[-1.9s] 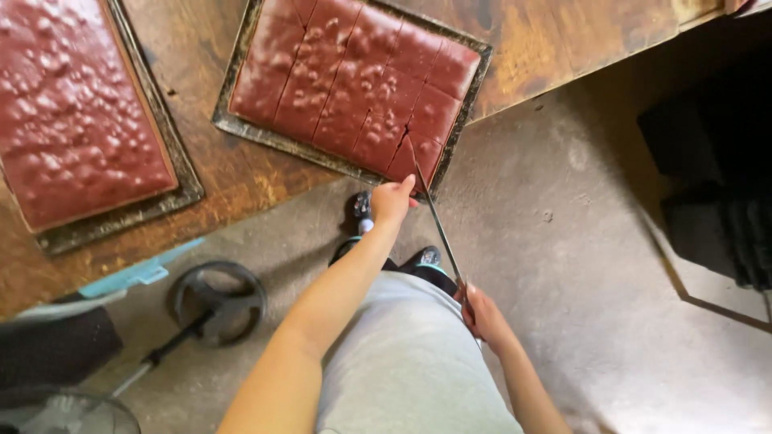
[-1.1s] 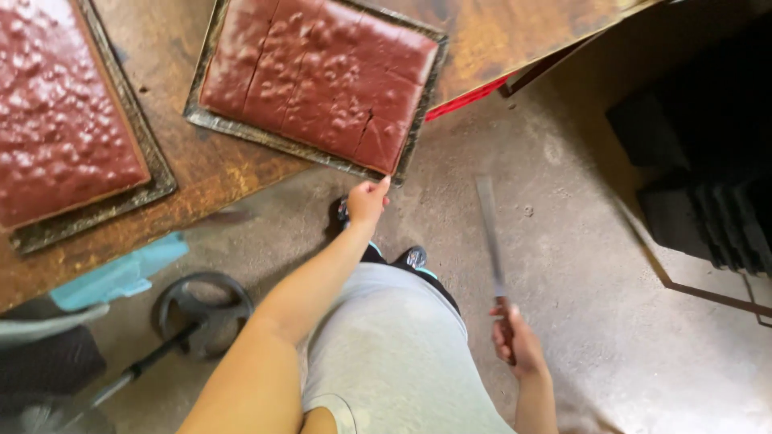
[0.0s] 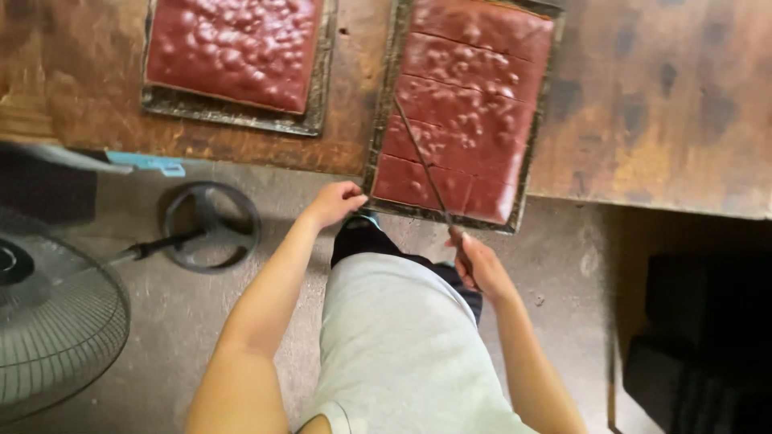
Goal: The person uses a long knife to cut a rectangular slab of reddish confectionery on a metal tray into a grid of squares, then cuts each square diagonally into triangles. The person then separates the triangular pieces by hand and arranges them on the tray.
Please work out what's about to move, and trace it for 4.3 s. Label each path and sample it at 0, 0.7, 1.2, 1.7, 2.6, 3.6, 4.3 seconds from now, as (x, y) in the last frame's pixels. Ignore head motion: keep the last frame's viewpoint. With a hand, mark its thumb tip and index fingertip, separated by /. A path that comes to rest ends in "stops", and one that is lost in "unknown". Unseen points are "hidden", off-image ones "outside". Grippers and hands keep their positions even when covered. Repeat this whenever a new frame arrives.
long knife with wooden handle: (435, 193) (422, 178) (424, 185) (420, 189) (422, 202) (467, 286) (441, 156)
dark metal baking tray: (464, 108) (452, 127) stops
scored reddish confectionery slab: (462, 108) (451, 126) stops
left hand: (364, 203)/(360, 201) (367, 172)/(360, 159) (388, 154)/(370, 128) (392, 159)/(371, 131) (389, 162)/(368, 133) (426, 231)/(444, 214) (429, 180)/(429, 136)
right hand: (469, 237)/(448, 248) (457, 209)/(442, 227) (461, 221)/(447, 239) (452, 224)/(440, 239) (462, 247)/(455, 264) (506, 326)/(496, 338) (476, 195)/(461, 212)

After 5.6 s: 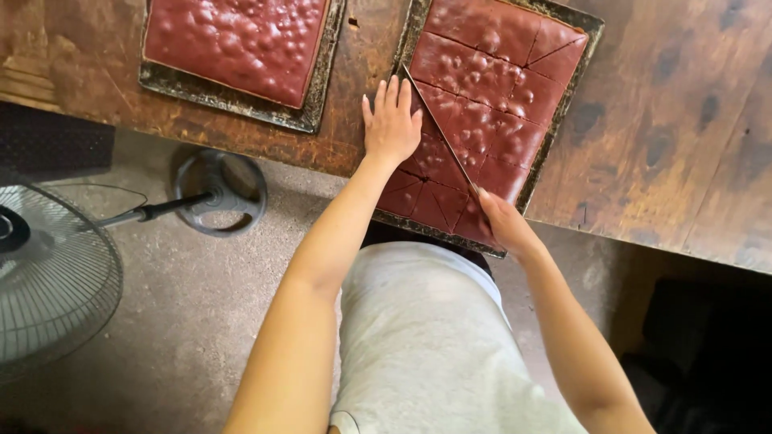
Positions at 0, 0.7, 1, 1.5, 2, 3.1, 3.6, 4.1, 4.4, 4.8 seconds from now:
long knife with wooden handle: (452, 152) (470, 197) (475, 208) (520, 287) (518, 293) (561, 153) (541, 196) (545, 226) (545, 230) (555, 221)
left hand: (419, 114)/(404, 79) (419, 117)/(403, 83) (421, 116)/(403, 81) (490, 248)/(505, 241) (485, 249)/(502, 242) (499, 160)/(495, 132) (497, 199)/(497, 182) (492, 249)/(500, 232) (489, 237)/(501, 221) (484, 231)/(495, 215)
right hand: (484, 192)/(470, 212) (508, 253)/(494, 266) (514, 271)/(500, 285) (547, 324)/(530, 320) (558, 348)/(540, 355) (549, 213)/(538, 214) (513, 271)/(515, 272) (541, 303)/(522, 303) stops

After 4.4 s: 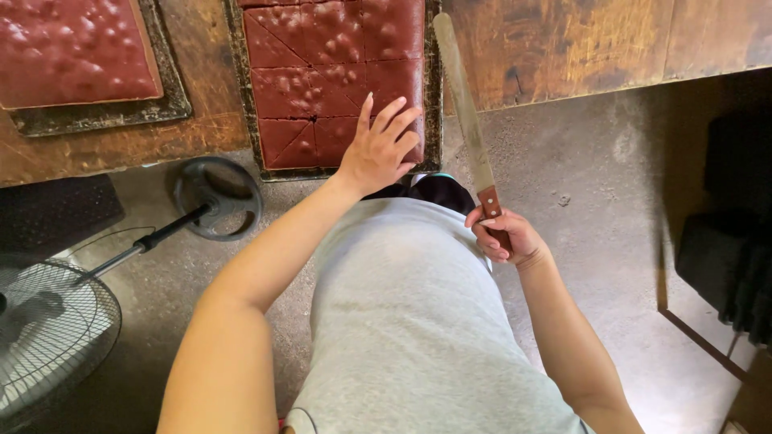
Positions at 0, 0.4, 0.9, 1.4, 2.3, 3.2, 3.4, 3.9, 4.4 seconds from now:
long knife with wooden handle: (474, 135) (481, 121) (480, 110) outside outside (322, 13) (318, 11) (395, 85) (425, 99)
left hand: (412, 165)/(412, 143) (401, 160)/(399, 138) (405, 172)/(403, 147) (422, 162)/(430, 155) outside outside outside outside (372, 82)/(375, 29)
right hand: (491, 221)/(471, 225) (494, 219)/(476, 220) (491, 201)/(470, 202) (421, 53)/(405, 76) (364, 34)/(367, 61) (370, 39)/(377, 79) (369, 46)/(379, 81) (445, 118)/(445, 145) (462, 125)/(462, 152)

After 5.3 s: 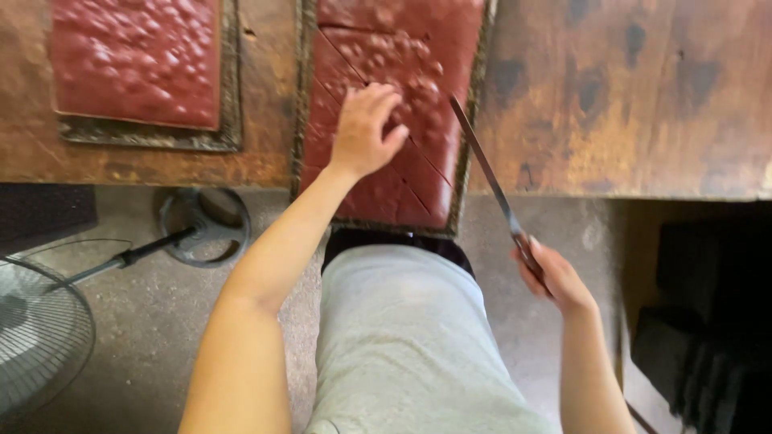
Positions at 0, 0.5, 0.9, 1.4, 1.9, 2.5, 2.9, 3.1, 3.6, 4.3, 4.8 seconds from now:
long knife with wooden handle: (501, 197) (366, 41) (369, 46) (375, 54) (375, 55) (423, 126) (445, 144) (465, 174) (512, 214) (423, 70) (415, 56)
left hand: (402, 132)/(395, 97) (325, 19)/outside (336, 22)/outside (330, 16)/outside (333, 21)/outside (333, 19)/outside (437, 149)/(448, 100) (444, 178)/(454, 138) (424, 115)/(422, 66) (360, 10)/outside (362, 9)/outside
right hand: (536, 241)/(515, 259) (409, 78)/(403, 110) (409, 80)/(406, 112) (410, 88)/(408, 120) (412, 94)/(410, 124) (458, 164)/(459, 196) (467, 161)/(466, 185) (494, 194)/(483, 187) (551, 251)/(531, 274) (465, 104)/(454, 137) (453, 97)/(449, 130)

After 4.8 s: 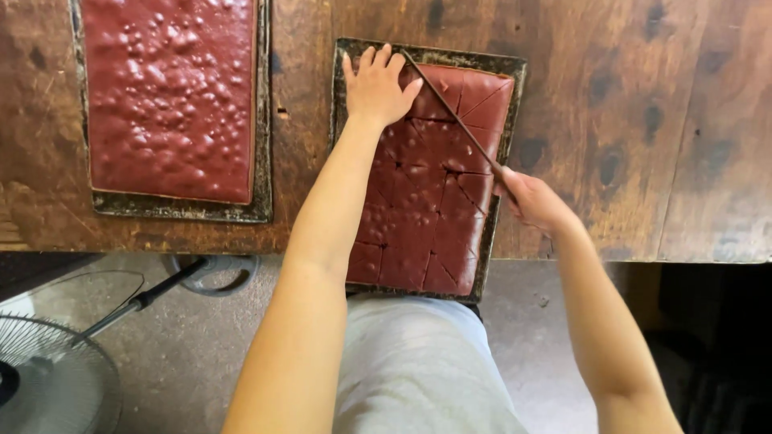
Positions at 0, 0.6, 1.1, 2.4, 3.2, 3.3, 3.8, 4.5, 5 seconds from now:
long knife with wooden handle: (468, 133) (484, 161) (473, 156) (532, 259) (553, 190) (554, 177) (595, 137) (469, 123) (341, 114)
left hand: (416, 88)/(398, 59) (418, 86)/(402, 57) (418, 85)/(399, 56) (461, 64)/(455, 44) outside outside outside (484, 238)/(470, 210) (339, 176)/(331, 164)
right hand: (506, 176)/(499, 201) (515, 197)/(509, 222) (516, 200)/(509, 221) (572, 311)/(548, 325) (580, 252)/(554, 263) (584, 241)/(557, 252) (617, 217)/(583, 230) (471, 253)/(483, 229) (511, 251)/(515, 230)

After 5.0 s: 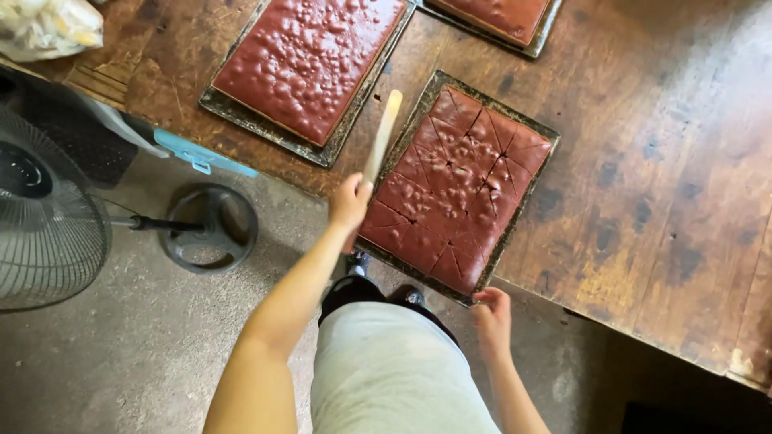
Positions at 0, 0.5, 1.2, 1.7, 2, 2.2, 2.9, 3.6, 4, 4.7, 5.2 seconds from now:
long knife with wooden handle: (374, 166) (363, 140) stops
triangular reddish confectionery piece: (444, 111) (444, 111) (431, 121) (422, 106) (424, 96) stops
triangular reddish confectionery piece: (464, 108) (464, 108) (451, 127) (445, 111) (451, 97) stops
triangular reddish confectionery piece: (427, 141) (427, 141) (427, 141) (427, 141) (427, 141) (421, 142) (405, 131) stops
triangular reddish confectionery piece: (409, 171) (409, 171) (409, 171) (409, 171) (409, 171) (409, 171) (403, 170) (390, 159) stops
triangular reddish confectionery piece: (432, 169) (432, 169) (432, 169) (432, 169) (432, 169) (432, 169) (432, 169) (419, 159) stops
triangular reddish confectionery piece: (391, 201) (391, 201) (391, 201) (391, 201) (391, 201) (391, 201) (391, 201) (391, 201) (388, 193) (373, 175) (373, 175)
triangular reddish confectionery piece: (414, 199) (414, 199) (414, 199) (414, 199) (414, 199) (414, 199) (414, 199) (414, 199) (414, 199) (408, 183) (399, 189)
triangular reddish confectionery piece: (379, 222) (379, 222) (379, 222) (379, 222) (379, 222) (379, 222) (379, 222) (379, 222) (379, 222) (370, 208) (365, 215)
left hand: (370, 183)/(365, 176) (358, 169)/(360, 154) (432, 120)/(422, 117) (414, 106)/(407, 102) (410, 132)/(403, 135) (420, 149)/(409, 145) (398, 164)/(392, 166) (377, 161)/(372, 160) (387, 199)/(376, 193) (371, 222)/(360, 204) (366, 223)/(357, 210)
right hand: (477, 308)/(485, 291) (514, 277)/(518, 275) (449, 121)/(452, 118) (443, 104)/(445, 103) (461, 88)/(467, 81) (471, 130)/(467, 122) (433, 154)/(443, 137) (417, 184)/(431, 158) (412, 176)/(424, 154) (386, 209)/(385, 198) (377, 207)/(369, 188)

